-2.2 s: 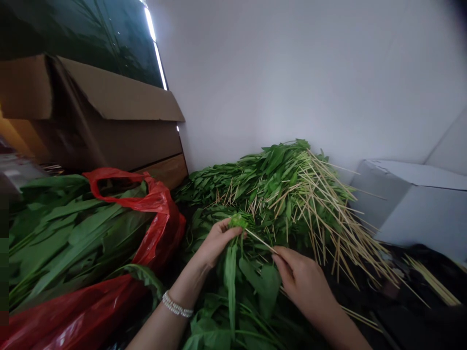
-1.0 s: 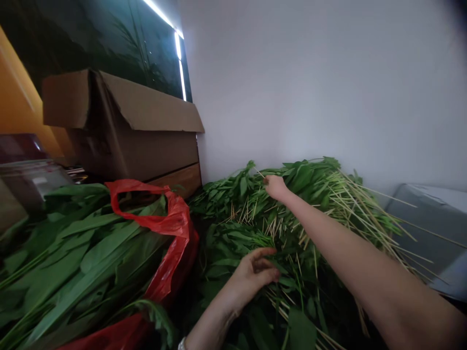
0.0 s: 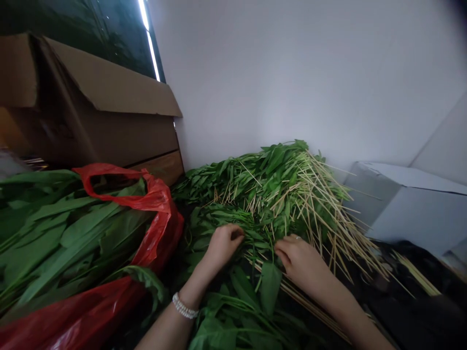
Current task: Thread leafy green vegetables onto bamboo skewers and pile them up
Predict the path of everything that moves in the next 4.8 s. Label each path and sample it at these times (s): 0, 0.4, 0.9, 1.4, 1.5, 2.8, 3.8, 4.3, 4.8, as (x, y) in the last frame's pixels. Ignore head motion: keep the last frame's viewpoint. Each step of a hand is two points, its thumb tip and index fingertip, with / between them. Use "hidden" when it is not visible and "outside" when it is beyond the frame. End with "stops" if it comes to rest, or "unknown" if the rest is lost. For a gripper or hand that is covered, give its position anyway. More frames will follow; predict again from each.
bamboo skewer: hidden hidden (302, 278) (360, 280) (349, 276) (303, 275) (296, 279) (295, 281) (296, 272)
leafy green stem: hidden hidden (245, 238) (240, 235) (240, 235) (240, 244) (248, 275) (247, 271) (246, 255)
leafy green stem: hidden hidden hidden hidden hidden hidden hidden (231, 227) (239, 241)
left hand: (242, 238)/(246, 237) (239, 240)/(241, 241) (254, 236)/(255, 232) (253, 232)/(252, 229) (253, 231)/(252, 228) (253, 232)/(252, 230) (244, 230)/(244, 229) (240, 233)/(244, 231) (250, 230)/(249, 226)
right hand: (280, 249)/(278, 259) (283, 270)/(280, 273) (279, 258)/(273, 260) (308, 259)/(297, 257) (303, 258)/(288, 249) (281, 260)/(267, 246) (270, 274)/(269, 284) (269, 272)/(265, 280) (279, 255)/(269, 251)

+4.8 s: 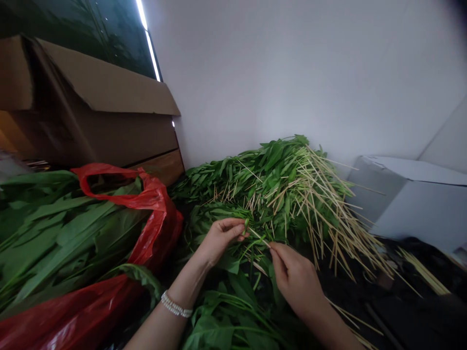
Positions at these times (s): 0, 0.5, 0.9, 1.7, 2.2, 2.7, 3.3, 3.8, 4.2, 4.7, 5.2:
bamboo skewer: (294, 269) (295, 272) (295, 272) (296, 270) (286, 282) (292, 277) (294, 272) (295, 272) (294, 274) (293, 275) (314, 245)
leafy green stem: (243, 253) (244, 254) (244, 254) (250, 261) hidden hidden hidden hidden hidden hidden hidden
leafy green stem: (236, 238) (237, 239) (237, 240) (240, 247) (239, 282) (239, 261) hidden hidden hidden hidden hidden
leafy green stem: hidden hidden hidden hidden hidden (230, 224) (237, 248) (237, 248) (236, 249) (237, 254) (276, 238)
left hand: (247, 227)/(247, 223) (247, 229)/(248, 225) (250, 232)/(250, 227) (245, 224)/(252, 228) (241, 238)/(248, 235) (238, 219)/(239, 216) (249, 230)/(250, 227) (252, 232)/(249, 229) (249, 232)/(249, 228) (256, 240)/(254, 240) unknown
right hand: (277, 253)/(267, 248) (276, 254)/(265, 249) (275, 255)/(264, 249) (278, 253)/(269, 252) (261, 279)/(261, 288) (268, 262)/(261, 266) (274, 254)/(265, 249) (274, 254)/(264, 249) (273, 255)/(263, 251) (272, 257)/(262, 254) (308, 246)/(299, 243)

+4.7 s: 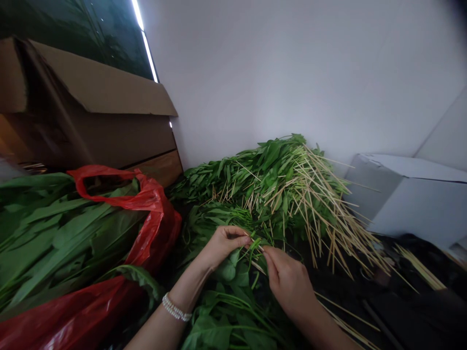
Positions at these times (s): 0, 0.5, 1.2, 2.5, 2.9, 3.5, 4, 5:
bamboo skewer: (290, 273) (310, 243) (286, 270) (292, 267) (292, 268) (292, 270) (291, 271) (279, 285)
leafy green stem: (234, 254) (273, 237) hidden hidden hidden hidden hidden hidden
leafy green stem: hidden hidden (229, 229) (232, 244) (232, 244) (232, 251) (231, 256) (230, 277)
right hand: (270, 256)/(260, 253) (304, 244)/(295, 242) (268, 270)/(261, 274) (273, 253)/(264, 243) (274, 255)/(262, 245) (274, 255)/(262, 246) (272, 256)/(261, 248) (258, 283)/(254, 292)

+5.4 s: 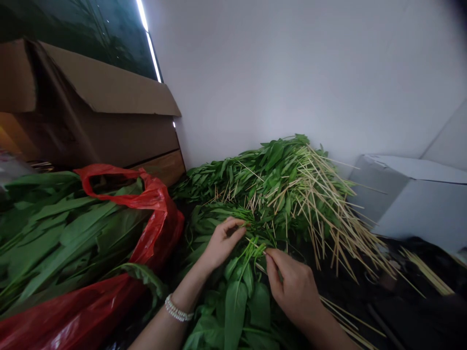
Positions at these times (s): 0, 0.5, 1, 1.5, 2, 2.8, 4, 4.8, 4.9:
bamboo skewer: (290, 274) (295, 272) (294, 272) (294, 272) (292, 273) (289, 273) (293, 272) (270, 292) (270, 291)
leafy green stem: (236, 232) (237, 243) (238, 248) (238, 249) (236, 255) hidden hidden hidden hidden
left hand: (245, 228)/(250, 227) (252, 234)/(253, 232) (250, 231)/(250, 228) (251, 233)/(251, 233) (253, 238)/(250, 240) (260, 252)/(258, 250) (243, 227)/(249, 233) (245, 245)/(253, 245) (246, 251)/(251, 250)
right hand: (271, 260)/(263, 256) (275, 254)/(267, 248) (275, 254)/(267, 248) (274, 256)/(266, 249) (274, 257)/(264, 253) (270, 260)/(261, 259) (273, 258)/(265, 257) (252, 296)/(252, 308) (252, 296)/(254, 309)

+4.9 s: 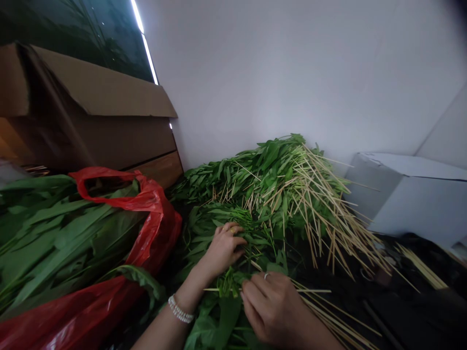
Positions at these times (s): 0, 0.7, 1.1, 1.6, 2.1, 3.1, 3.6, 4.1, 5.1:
bamboo skewer: (266, 290) (286, 266) (286, 266) (286, 266) (286, 268) (286, 271) (286, 271) (305, 268) (257, 300)
leafy green stem: (238, 241) (228, 240) (229, 241) (229, 241) (228, 242) (231, 248) (233, 254) (257, 279) hidden
left hand: (244, 251)/(249, 250) (239, 226)/(240, 223) (241, 228)/(242, 226) (241, 228)/(243, 227) (242, 228)/(242, 227) (244, 235)/(243, 232) (249, 239)/(249, 236) (234, 247)/(248, 235) (252, 250)/(250, 249)
right hand: (249, 296)/(250, 309) (271, 254)/(263, 250) (271, 255)/(262, 250) (271, 255)/(262, 250) (270, 255)/(262, 251) (269, 256)/(261, 255) (269, 256)/(260, 255) (294, 273)/(283, 270) (253, 310)/(240, 301)

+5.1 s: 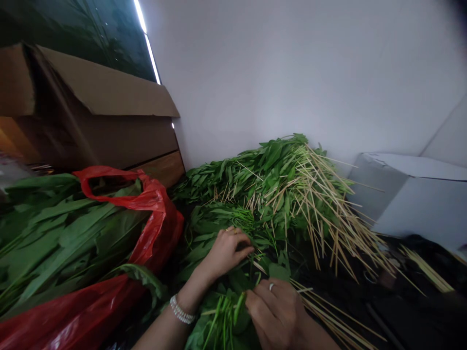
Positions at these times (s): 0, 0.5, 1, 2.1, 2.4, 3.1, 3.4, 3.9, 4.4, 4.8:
bamboo skewer: (259, 300) (270, 287) (291, 267) (290, 268) (289, 269) (262, 231) (275, 205) (274, 169) (302, 152) (293, 150)
leafy green stem: hidden (242, 242) (234, 241) (236, 246) (235, 249) (227, 244) hidden hidden hidden hidden
left hand: (254, 250)/(252, 249) (256, 241)/(255, 238) (244, 227)/(244, 224) (249, 233)/(246, 231) (249, 236)/(247, 233) (241, 228)/(237, 224) (252, 247)/(248, 235) (254, 251)/(255, 244) (253, 247)/(254, 242) (249, 248)/(252, 249)
right hand: (255, 311)/(242, 301) (261, 290)/(250, 283) (276, 255)/(267, 250) (274, 256)/(266, 255) (274, 257)/(266, 259) (283, 246)/(276, 243) (297, 235)/(290, 230) (301, 192)/(292, 186) (321, 156)/(316, 156) (309, 199)/(295, 192)

